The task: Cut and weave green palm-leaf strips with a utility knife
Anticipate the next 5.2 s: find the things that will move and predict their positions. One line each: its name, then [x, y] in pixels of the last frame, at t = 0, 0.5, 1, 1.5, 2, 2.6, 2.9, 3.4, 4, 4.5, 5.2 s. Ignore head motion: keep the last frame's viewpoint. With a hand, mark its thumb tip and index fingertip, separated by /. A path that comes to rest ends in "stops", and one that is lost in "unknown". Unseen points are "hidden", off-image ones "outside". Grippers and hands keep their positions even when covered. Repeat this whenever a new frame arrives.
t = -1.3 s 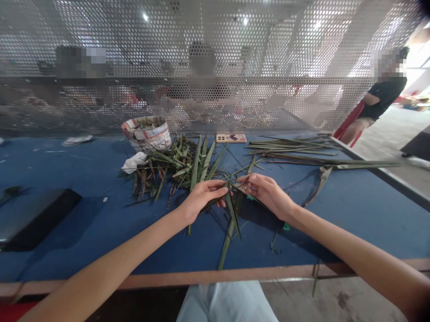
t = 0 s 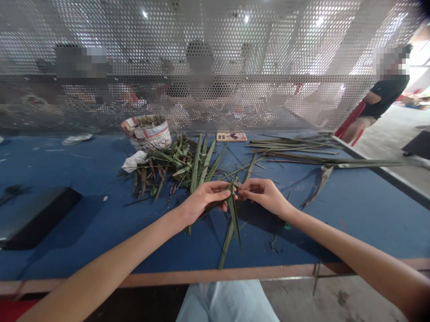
woven green palm-leaf piece: [232, 191] [233, 195] [232, 196] [230, 195] [229, 198] [229, 195] [221, 188] [219, 207] [223, 220] [220, 213] [223, 210]
left hand: [232, 194]/[236, 190] [236, 200]/[237, 199] [235, 201]/[238, 198] [234, 195]/[231, 190] [233, 196]/[233, 195] [233, 193]/[232, 194] [224, 181]/[224, 182] [224, 193]/[224, 195] [222, 202]/[221, 204] [218, 200]/[216, 205] [221, 194]/[218, 199]
right hand: [239, 192]/[240, 195] [239, 192]/[237, 191] [239, 196]/[233, 194] [240, 209]/[228, 207] [240, 216]/[227, 215] [235, 215]/[229, 209] [238, 245]/[227, 236] [223, 235]/[228, 246] [231, 262]/[247, 272] [233, 265]/[246, 278] [237, 265]/[250, 278]

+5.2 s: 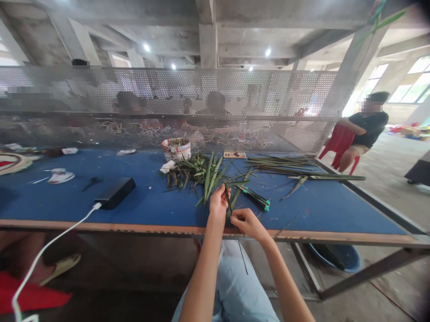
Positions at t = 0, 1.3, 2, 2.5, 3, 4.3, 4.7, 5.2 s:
woven green palm-leaf piece: [226, 191] [229, 192] [227, 187] [225, 179] stops
black and green utility knife: [255, 197] [255, 197] [255, 197] [255, 197] [254, 193] [244, 203] stops
left hand: [226, 184]/[224, 186] [228, 187]/[227, 187] [226, 181]/[226, 180] [226, 174]/[225, 172] [224, 174]/[223, 173] [225, 177]/[225, 179] [226, 176]/[226, 178] [228, 174]/[227, 178]
right hand: [233, 219]/[240, 226] [231, 214]/[238, 225] [232, 216]/[240, 226] [239, 205]/[242, 216] [249, 188]/[252, 188] [235, 186]/[236, 196] stops

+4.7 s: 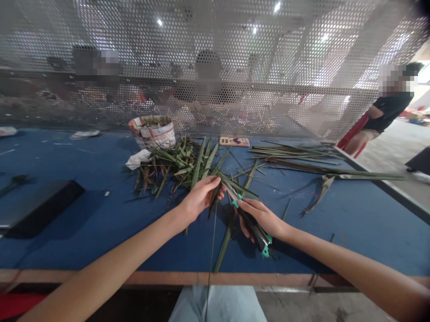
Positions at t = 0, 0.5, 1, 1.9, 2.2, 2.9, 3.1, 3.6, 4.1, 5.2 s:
woven green palm-leaf piece: [220, 182] [221, 182] [223, 183] [223, 184] [223, 184] [225, 184] [224, 185] [225, 186] [225, 187] [230, 191]
left hand: [222, 180]/[222, 184] [225, 179]/[223, 183] [227, 184]/[227, 194] [228, 185]/[217, 196] [228, 187]/[221, 197] [228, 188]/[218, 197] [228, 188]/[217, 196] [229, 189]/[215, 195] [228, 192]/[219, 197] [229, 194]/[226, 202]
right hand: [237, 200]/[238, 213] [237, 201]/[239, 214] [237, 200]/[241, 212] [240, 202]/[242, 214] [241, 202]/[244, 216] [242, 204]/[240, 212] [242, 203]/[240, 214] [241, 204]/[235, 210] [242, 206]/[238, 213] [241, 200]/[236, 187]

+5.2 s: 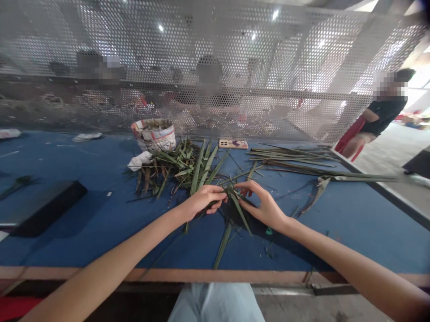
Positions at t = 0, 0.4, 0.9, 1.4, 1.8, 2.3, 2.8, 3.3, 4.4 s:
woven green palm-leaf piece: [229, 191] [230, 192] [230, 191] [231, 192] [232, 194] [235, 194] [236, 197] stops
left hand: [228, 194]/[225, 202] [228, 195]/[225, 203] [226, 193]/[225, 201] [227, 194]/[227, 201] [232, 198]/[228, 207] [233, 195]/[223, 207] [228, 191]/[224, 206] [221, 182]/[218, 197] [242, 203]/[235, 213]
right hand: [240, 200]/[234, 188] [239, 204]/[236, 207] [238, 202]/[241, 213] [238, 201]/[240, 212] [237, 202]/[241, 213] [238, 198]/[243, 205] [236, 202]/[239, 212] [237, 199]/[239, 213] [239, 197]/[239, 209]

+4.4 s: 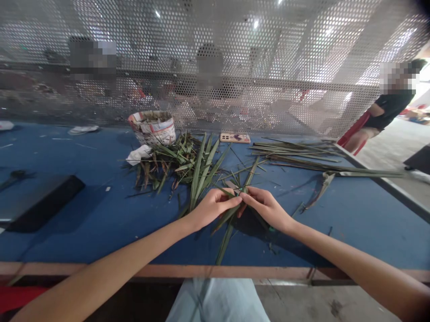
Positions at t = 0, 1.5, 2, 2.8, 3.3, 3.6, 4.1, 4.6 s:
woven green palm-leaf piece: [239, 194] [244, 191] [241, 193] [224, 177] [219, 173] [219, 175] [223, 177] [224, 178]
black and green utility knife: [256, 213] [256, 213] [258, 209] [260, 204] [260, 198] [257, 199] [251, 198] [251, 198]
left hand: [245, 199]/[238, 209] [239, 199]/[239, 202] [237, 196]/[239, 195] [219, 176]/[220, 176] [215, 171]/[212, 176] [217, 173]/[214, 176] [221, 177]/[219, 178] [225, 178]/[221, 181]
right hand: [242, 193]/[242, 205] [247, 187]/[245, 196] [244, 195]/[232, 209] [245, 196]/[253, 194] [252, 178]/[248, 197] [246, 192]/[247, 195] [242, 200]/[242, 192] [243, 199]/[242, 192]

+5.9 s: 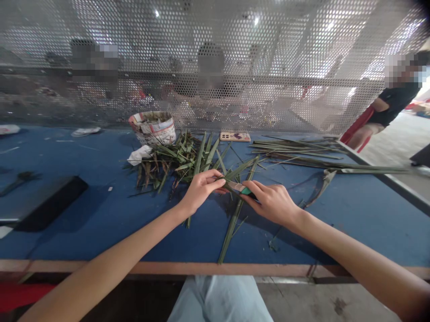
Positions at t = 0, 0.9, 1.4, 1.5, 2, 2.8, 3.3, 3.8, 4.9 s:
woven green palm-leaf piece: [225, 180] [224, 180] [224, 180] [224, 180] [224, 181] [224, 181] [223, 179] [223, 179] [219, 174]
left hand: [228, 181]/[227, 183] [226, 180]/[223, 181] [225, 179]/[222, 180] [225, 179]/[222, 180] [226, 180]/[223, 180] [226, 180]/[221, 181] [225, 179]/[221, 180] [224, 179]/[221, 181] [221, 173]/[219, 174]

